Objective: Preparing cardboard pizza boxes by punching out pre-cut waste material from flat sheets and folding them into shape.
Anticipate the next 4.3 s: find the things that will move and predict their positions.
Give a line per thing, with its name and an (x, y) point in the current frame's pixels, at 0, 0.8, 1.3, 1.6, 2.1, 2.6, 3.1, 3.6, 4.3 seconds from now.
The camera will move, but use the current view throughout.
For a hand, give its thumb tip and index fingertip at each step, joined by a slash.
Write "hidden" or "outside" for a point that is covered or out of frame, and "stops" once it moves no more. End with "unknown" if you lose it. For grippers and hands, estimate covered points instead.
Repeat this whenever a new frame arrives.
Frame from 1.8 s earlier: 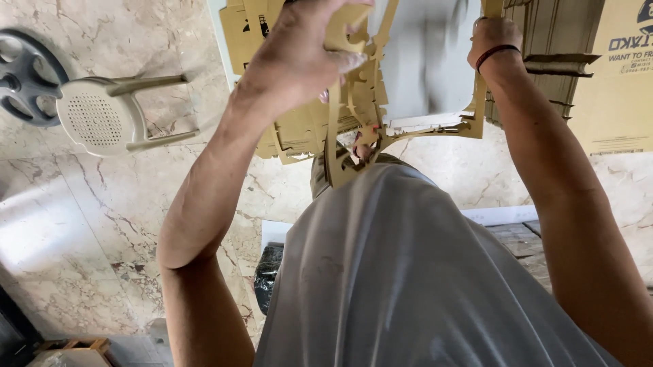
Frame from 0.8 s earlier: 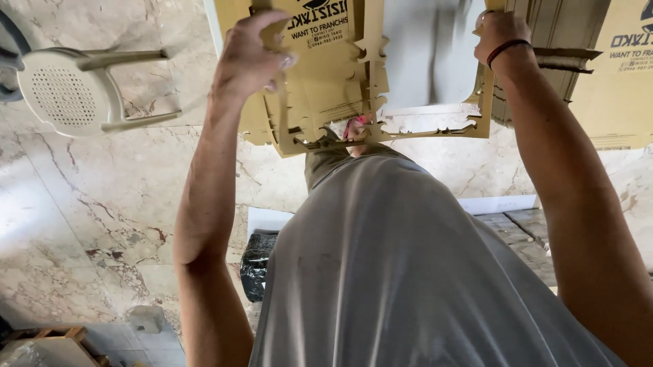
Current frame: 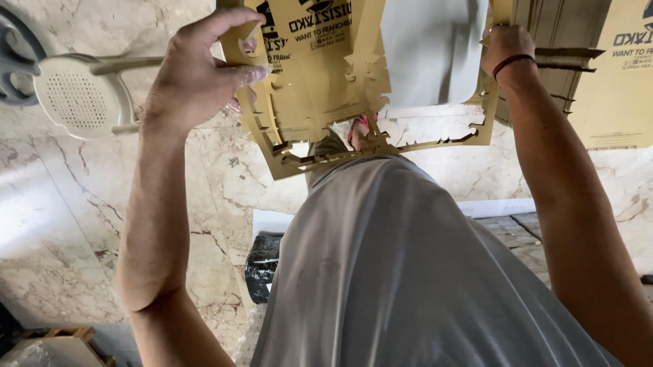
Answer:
bunch of cardboard waste frames: (365, 56) (370, 40) (344, 39) (346, 45) (346, 48) (347, 48) (354, 42) (355, 49) (361, 50)
left hand: (262, 75)/(261, 17) (266, 58)/(266, 20) (229, 51)/(238, 13) (233, 63)/(240, 24) (227, 69)/(241, 29) (236, 70)/(253, 38) (237, 67)/(257, 36) (235, 72)/(256, 37) (236, 66)/(257, 30)
right hand: (495, 59)/(491, 43) (498, 43)/(488, 22) (462, 44)/(450, 25) (459, 48)/(447, 30) (461, 54)/(450, 26) (464, 45)/(455, 22) (470, 44)/(461, 20) (471, 41)/(462, 20) (471, 52)/(464, 24)

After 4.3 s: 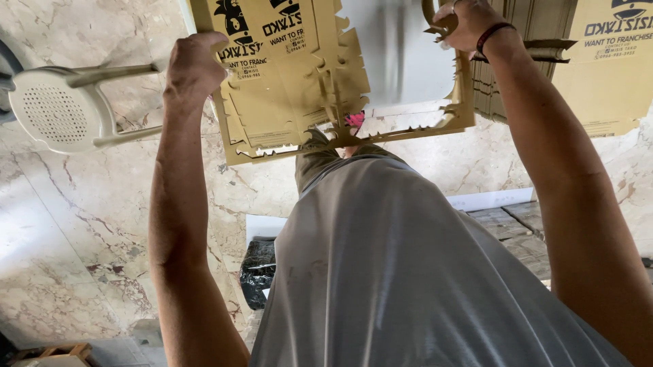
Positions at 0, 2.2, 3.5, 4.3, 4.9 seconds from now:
bunch of cardboard waste frames: (332, 53) (325, 65) outside outside outside
left hand: (206, 75)/(225, 38) (163, 64)/(178, 25) outside outside outside
right hand: (442, 49)/(433, 22) (489, 11)/outside unknown

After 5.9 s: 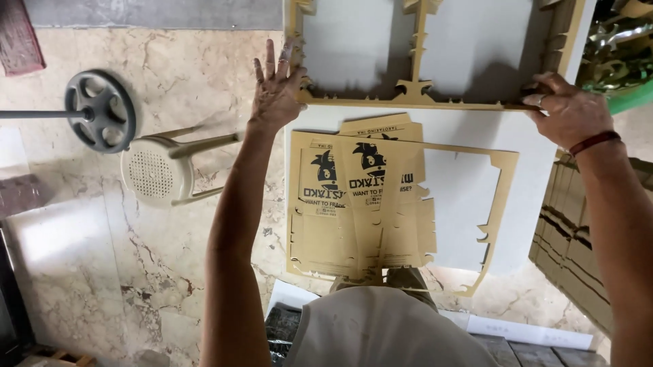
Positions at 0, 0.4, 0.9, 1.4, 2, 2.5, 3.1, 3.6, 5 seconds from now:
bunch of cardboard waste frames: (422, 15) (423, 14) (421, 20) (420, 24) (421, 34) (420, 32) (420, 24) stops
left hand: (303, 102)/(303, 80) (317, 95)/(304, 72) (289, 85)/(303, 83) (297, 81)/(303, 83) (307, 83)/(308, 88) (303, 82)/(302, 79) (297, 110)/(312, 69) (305, 115)/(306, 66) (299, 295)/(295, 282)
right hand: (525, 114)/(525, 101) (525, 114)/(528, 103) (524, 114)/(525, 101) (524, 114)/(525, 102) (525, 114)/(525, 103) (524, 114)/(523, 103) (520, 116)/(523, 102) (536, 132)/(534, 102) (501, 296)/(502, 292)

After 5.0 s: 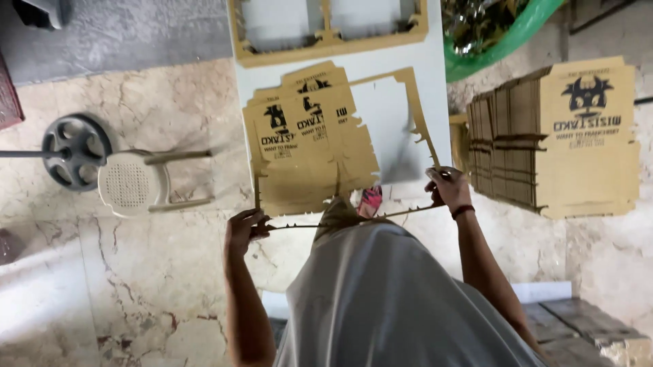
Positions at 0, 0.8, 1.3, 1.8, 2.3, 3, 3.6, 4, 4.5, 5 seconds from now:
single cardboard waste frame: (339, 151) outside outside outside outside outside outside outside outside outside
left hand: (264, 212)/(260, 209) outside outside (223, 0)/outside outside (251, 40)/(233, 14) (260, 56)/(258, 51) (246, 26)/(224, 14) (215, 36)/(237, 35) (222, 38)/(211, 19)
right hand: (427, 171)/(430, 174) outside outside outside outside (392, 15)/outside (393, 38)/(397, 30) (415, 3)/(434, 5) outside/(427, 4) (430, 2)/outside

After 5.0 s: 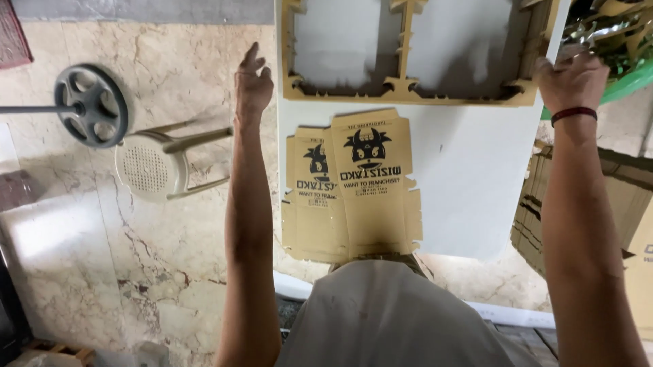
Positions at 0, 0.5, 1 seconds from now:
printed cardboard box blank: (374, 183) (370, 189) (330, 213)
printed cardboard box blank: (313, 194) (310, 198) (304, 213)
left hand: (267, 74)/(255, 46) (310, 213)/(285, 199) (308, 225)/(281, 207)
right hand: (544, 64)/(557, 56) (391, 242)/(401, 215) (359, 262)/(365, 246)

